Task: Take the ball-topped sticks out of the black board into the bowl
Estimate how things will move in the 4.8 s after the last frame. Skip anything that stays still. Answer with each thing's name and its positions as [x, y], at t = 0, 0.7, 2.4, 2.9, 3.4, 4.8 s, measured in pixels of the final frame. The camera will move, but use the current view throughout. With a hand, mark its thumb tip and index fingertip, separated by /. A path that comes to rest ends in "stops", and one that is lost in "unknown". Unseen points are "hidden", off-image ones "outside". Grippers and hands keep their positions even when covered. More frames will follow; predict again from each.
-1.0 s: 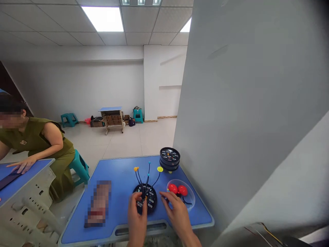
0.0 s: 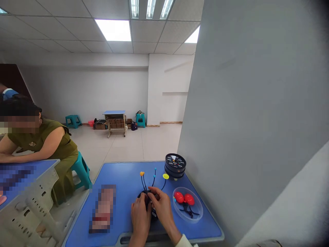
short black stick: hidden [149, 195] [156, 220] [156, 220] [157, 220] hidden
curved black stick: [153, 185] [153, 177] [170, 215] [171, 217] [172, 219] [184, 221]
left hand: [146, 200]/[148, 198] [145, 200]/[149, 197] [160, 214]/[159, 217] unknown
right hand: [148, 190]/[146, 188] [149, 184]/[145, 183] [183, 210]/[177, 209] [188, 200]/[184, 199] [170, 218]/[162, 218] [189, 213]/[172, 200]

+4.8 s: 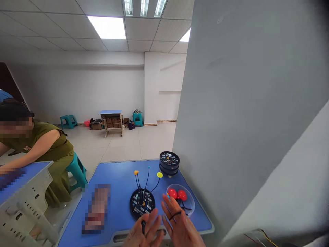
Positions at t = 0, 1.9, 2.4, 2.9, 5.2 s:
round black board: [142, 204] [142, 197] hidden hidden [141, 204]
small yellow ball: [138, 172] [138, 172] [139, 168] [144, 167] [177, 211]
black stick with ring end: hidden hidden hidden [142, 195] [151, 208]
curved black stick: [139, 181] [139, 181] [140, 178] [143, 178] [167, 212]
right hand: [181, 207]/[164, 196] [144, 190]/[143, 193] [144, 188]/[144, 191] [144, 181]/[147, 192] [164, 205]/[161, 202]

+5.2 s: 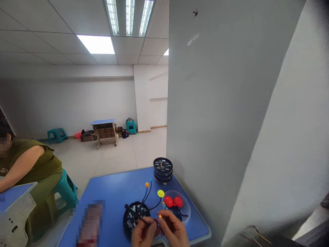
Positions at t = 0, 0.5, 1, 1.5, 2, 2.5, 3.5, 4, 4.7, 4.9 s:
orange ball: [147, 185] [147, 185] [147, 185] [147, 185] [147, 185] [147, 185] [147, 185] [147, 185] [145, 175] [150, 179]
small yellow ball: [160, 217] [206, 189] [171, 209] hidden hidden hidden hidden hidden hidden hidden
black stick with ring end: [145, 222] [143, 227] [140, 233] [130, 238] [132, 240] [134, 243] hidden hidden hidden hidden
curved black stick: [157, 222] [156, 228] [155, 235] [154, 240] [164, 237] [176, 234] hidden hidden hidden hidden
curved black stick: [144, 196] [144, 196] [144, 196] [144, 196] [144, 196] [144, 196] [144, 196] [144, 196] [142, 190] [147, 192]
right hand: [159, 216]/[156, 214] [199, 190]/[196, 187] [172, 213]/[168, 208] [160, 226]/[157, 233] unknown

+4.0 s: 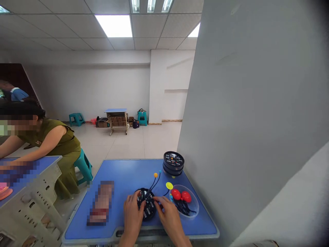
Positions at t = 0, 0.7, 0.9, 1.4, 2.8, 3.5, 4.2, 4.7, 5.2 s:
orange ball: [155, 175] [155, 166] [160, 170] [162, 187] hidden [182, 203] stops
black stick with ring end: hidden [143, 190] [145, 191] [139, 201] [146, 214] [150, 217] [150, 218] [151, 219] hidden
curved black stick: [152, 185] [151, 179] [156, 182] [158, 200] [161, 223] [174, 218] [186, 221] [195, 223] hidden
left hand: [142, 197]/[142, 192] [144, 188]/[145, 189] [143, 190]/[145, 190] [146, 200]/[151, 199] [159, 218]/[153, 220] [148, 211]/[146, 210] unknown
right hand: [157, 199]/[151, 197] [147, 197]/[141, 193] [153, 190]/[151, 181] [158, 196]/[156, 196] [180, 208]/[176, 201] [167, 217]/[163, 212] unknown

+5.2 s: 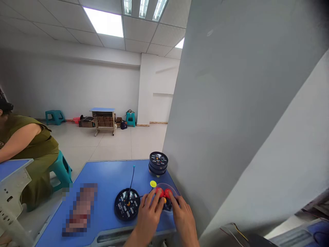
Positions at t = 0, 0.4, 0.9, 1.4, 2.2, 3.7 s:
small blue ball: [134, 166] [134, 166] [134, 166] [130, 163] [140, 177] [173, 201]
long black stick with ring end: [129, 196] [129, 196] [129, 196] [127, 193] [123, 212] [122, 200]
long curved black stick: [132, 178] [132, 178] [132, 178] [130, 178] [134, 187] [148, 213]
left hand: [160, 202]/[165, 197] [162, 196]/[167, 193] [125, 200]/[125, 196] [124, 200]/[126, 194] [127, 202]/[132, 197] [142, 210]/[143, 213]
right hand: [175, 202]/[166, 191] [176, 199]/[167, 191] [139, 197]/[134, 193] [127, 194]/[124, 190] unknown

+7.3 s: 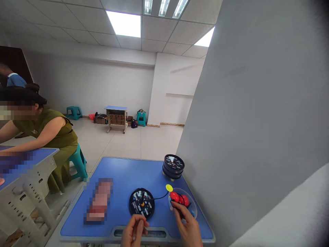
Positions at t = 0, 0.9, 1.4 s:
stick with yellow ringed ball: [169, 189] [176, 187] [172, 182]
left hand: [142, 215]/[145, 220] [140, 199]/[143, 190] [139, 196]/[141, 190]
right hand: [174, 204]/[170, 201] [152, 189]/[146, 190] [153, 189]/[146, 187]

